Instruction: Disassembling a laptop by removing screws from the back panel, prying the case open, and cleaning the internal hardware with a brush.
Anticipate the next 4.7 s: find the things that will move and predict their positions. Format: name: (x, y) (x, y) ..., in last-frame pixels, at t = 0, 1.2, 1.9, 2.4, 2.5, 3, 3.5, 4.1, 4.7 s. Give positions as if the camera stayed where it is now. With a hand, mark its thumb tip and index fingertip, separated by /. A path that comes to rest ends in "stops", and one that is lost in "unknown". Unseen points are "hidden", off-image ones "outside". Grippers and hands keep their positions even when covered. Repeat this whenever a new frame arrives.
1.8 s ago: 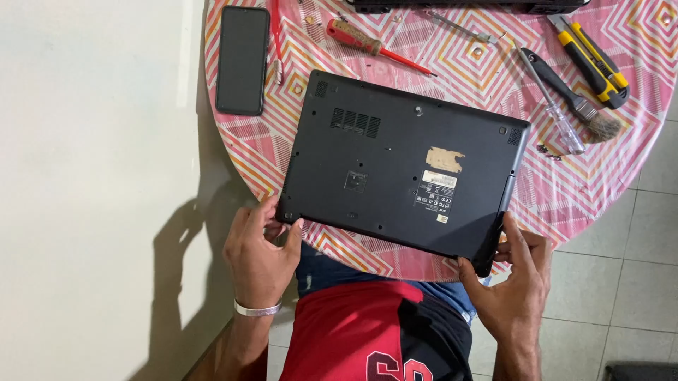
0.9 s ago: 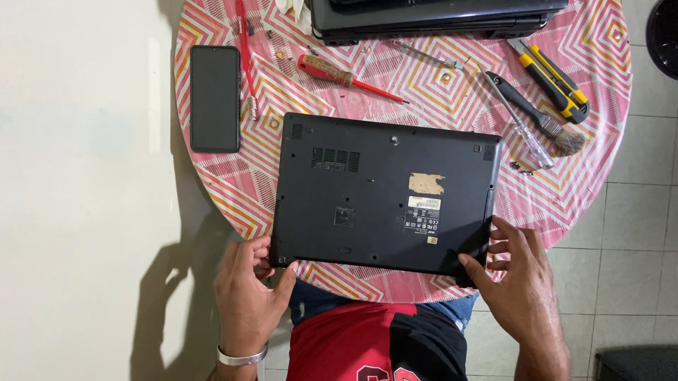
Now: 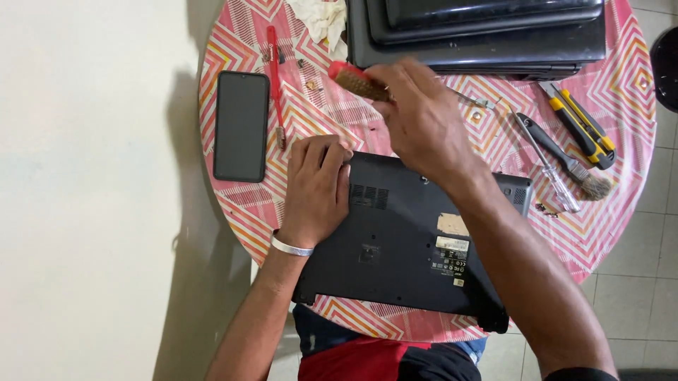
red screwdriver: (383, 93) (377, 137) (361, 133) (395, 111) (391, 130) (383, 129) (382, 127) (384, 140) (380, 136)
left hand: (344, 166)/(347, 160) (346, 161)/(351, 150) (380, 152)/(365, 148) (389, 138)/(387, 114) (377, 160)/(377, 144) (380, 160)/(382, 154) (385, 159)/(375, 157) (379, 155)/(377, 130) (381, 150)/(377, 144)
right hand: (375, 96)/(374, 71) (383, 143)/(367, 121) (360, 148)/(346, 103) (379, 101)/(365, 64) (374, 133)/(362, 99) (404, 135)/(384, 123) (377, 162)/(382, 102) (436, 158)/(396, 138) (378, 167)/(381, 134)

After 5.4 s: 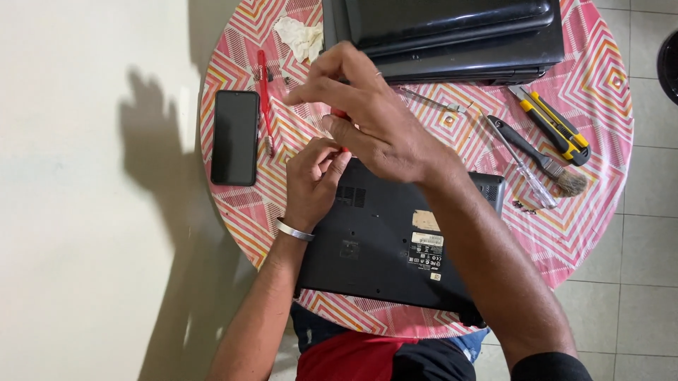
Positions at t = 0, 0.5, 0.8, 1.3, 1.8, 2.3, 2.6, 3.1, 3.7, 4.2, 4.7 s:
red screwdriver: (342, 127) (335, 130) (331, 138) (347, 127) (364, 116) (402, 122) (391, 146) (358, 147) (342, 157) (363, 165) (424, 156)
left hand: (346, 152)/(344, 151) (347, 153)/(346, 143) (346, 153)/(343, 152) (331, 155)/(340, 135) (303, 162)/(305, 140) (316, 175)/(303, 152) (330, 185)/(320, 168) (328, 184)/(329, 170) (327, 183)/(329, 169) (329, 186)/(330, 170) (336, 188)/(337, 167)
right hand: (326, 110)/(285, 100) (304, 125)/(322, 118) (348, 113)/(321, 123) (334, 124)/(319, 102) (360, 118)/(395, 67) (407, 123)/(442, 71) (376, 155)/(394, 124) (339, 158)/(343, 115) (330, 166)/(316, 129) (346, 179)/(341, 162) (434, 166)/(433, 156)

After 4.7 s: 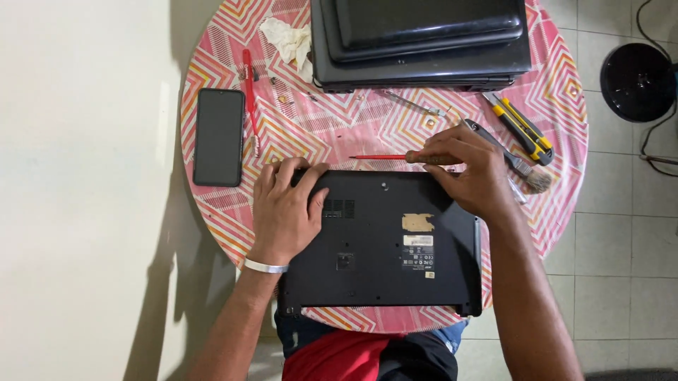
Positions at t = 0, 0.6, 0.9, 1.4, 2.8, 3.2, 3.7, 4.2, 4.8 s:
black Acer laptop: (382, 239) (379, 243) (382, 246) (399, 252) (379, 260) (630, 168) outside outside outside
red screwdriver: (409, 157) (405, 159) (405, 159) (405, 159) (405, 159) (405, 159) (405, 159) (406, 153) (336, 129)
left hand: (325, 188)/(325, 168) (334, 197)/(317, 170) (335, 195)/(315, 175) (356, 238)/(323, 207) (366, 144)/(375, 116) (378, 184)/(402, 183) (484, 202)/(503, 214) (429, 164)/(447, 168) (498, 241)/(516, 217)
right hand: (419, 166)/(418, 156) (471, 303)/(453, 311) (435, 335)/(410, 316) (422, 327)/(414, 320) (414, 346)/(406, 338) (580, 252)/outside outside outside outside

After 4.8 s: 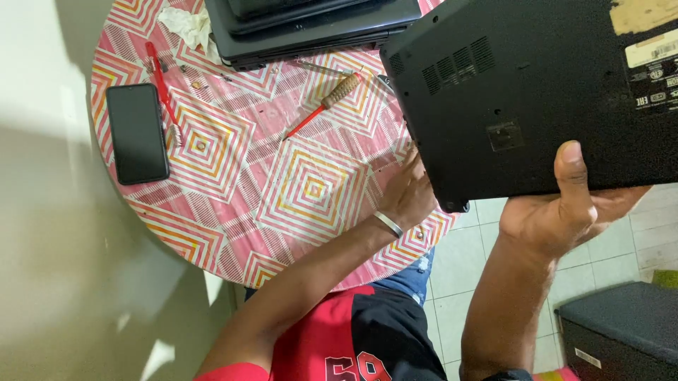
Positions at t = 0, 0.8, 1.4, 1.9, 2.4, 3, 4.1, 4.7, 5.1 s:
black Acer laptop: (561, 90) (390, 154) (314, 192) (308, 197) (321, 190) stops
left hand: (432, 180)/(442, 153) (244, 117)/(248, 102) (175, 183)/(193, 186) (207, 152)/(205, 162) (227, 144)/(217, 136) (256, 236)/(192, 205) (265, 274)/(225, 247) (257, 277)/(221, 254) (258, 254)/(220, 237)
right hand: (566, 152)/(649, 124) (408, 199)/(433, 178) (330, 243)/(347, 211) (331, 258)/(331, 258) (363, 277)/(336, 261) (388, 240)/(420, 172) (409, 243)/(425, 220) (412, 243)/(427, 214) (408, 242)/(422, 214)

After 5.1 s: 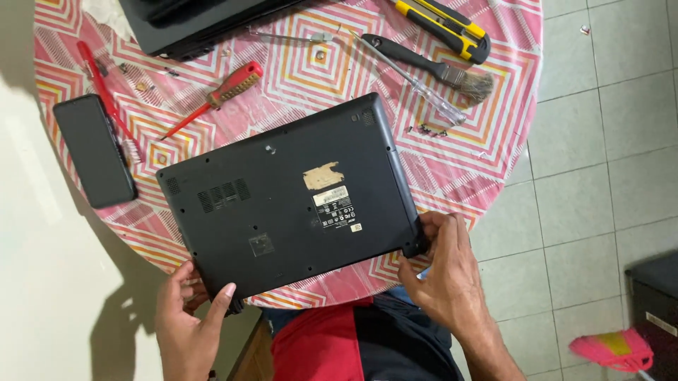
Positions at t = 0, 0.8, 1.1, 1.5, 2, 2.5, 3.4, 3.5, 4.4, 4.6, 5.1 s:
left hand: (229, 284)/(192, 263) (185, 239)/(177, 231) (179, 230)/(176, 229) (170, 227)/(174, 231) (155, 214)/(157, 215) (165, 186)/(141, 184) (233, 315)/(208, 295) (236, 314)/(212, 295) (225, 310)/(192, 279) (220, 294)/(193, 272) (189, 240)/(181, 241)
right hand: (403, 262)/(423, 225) (398, 223)/(420, 208) (400, 216)/(420, 204) (399, 190)/(420, 195) (402, 182)/(415, 178) (392, 188)/(409, 182) (255, 141)/(265, 135) (254, 136)/(269, 132) (389, 206)/(404, 184) (403, 202)/(413, 188) (412, 201)/(420, 199)

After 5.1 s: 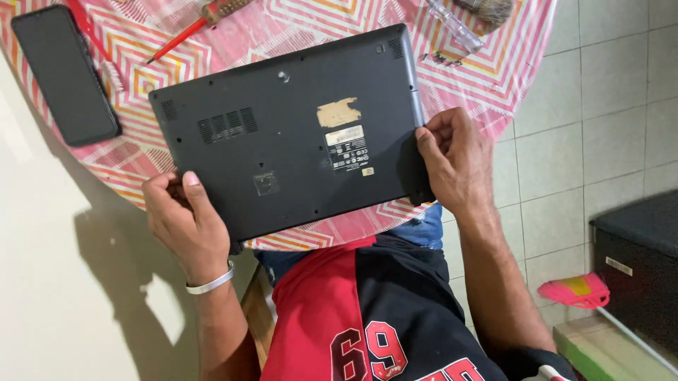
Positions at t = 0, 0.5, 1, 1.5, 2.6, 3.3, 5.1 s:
black Acer laptop: (297, 140) (301, 136) (302, 140) (295, 139) (291, 158) (310, 108) (327, 147)
left hand: (187, 174)/(176, 178) (180, 161)/(180, 176) (173, 160)/(166, 157) (196, 182)/(162, 169) (210, 258)/(202, 239) (180, 259)/(185, 247) unknown
right hand: (424, 130)/(430, 130) (417, 131)/(427, 125) (413, 115)/(431, 124) (412, 109)/(431, 121) (401, 107)/(411, 92) (349, 33)/(358, 29) (358, 165)/(369, 165)

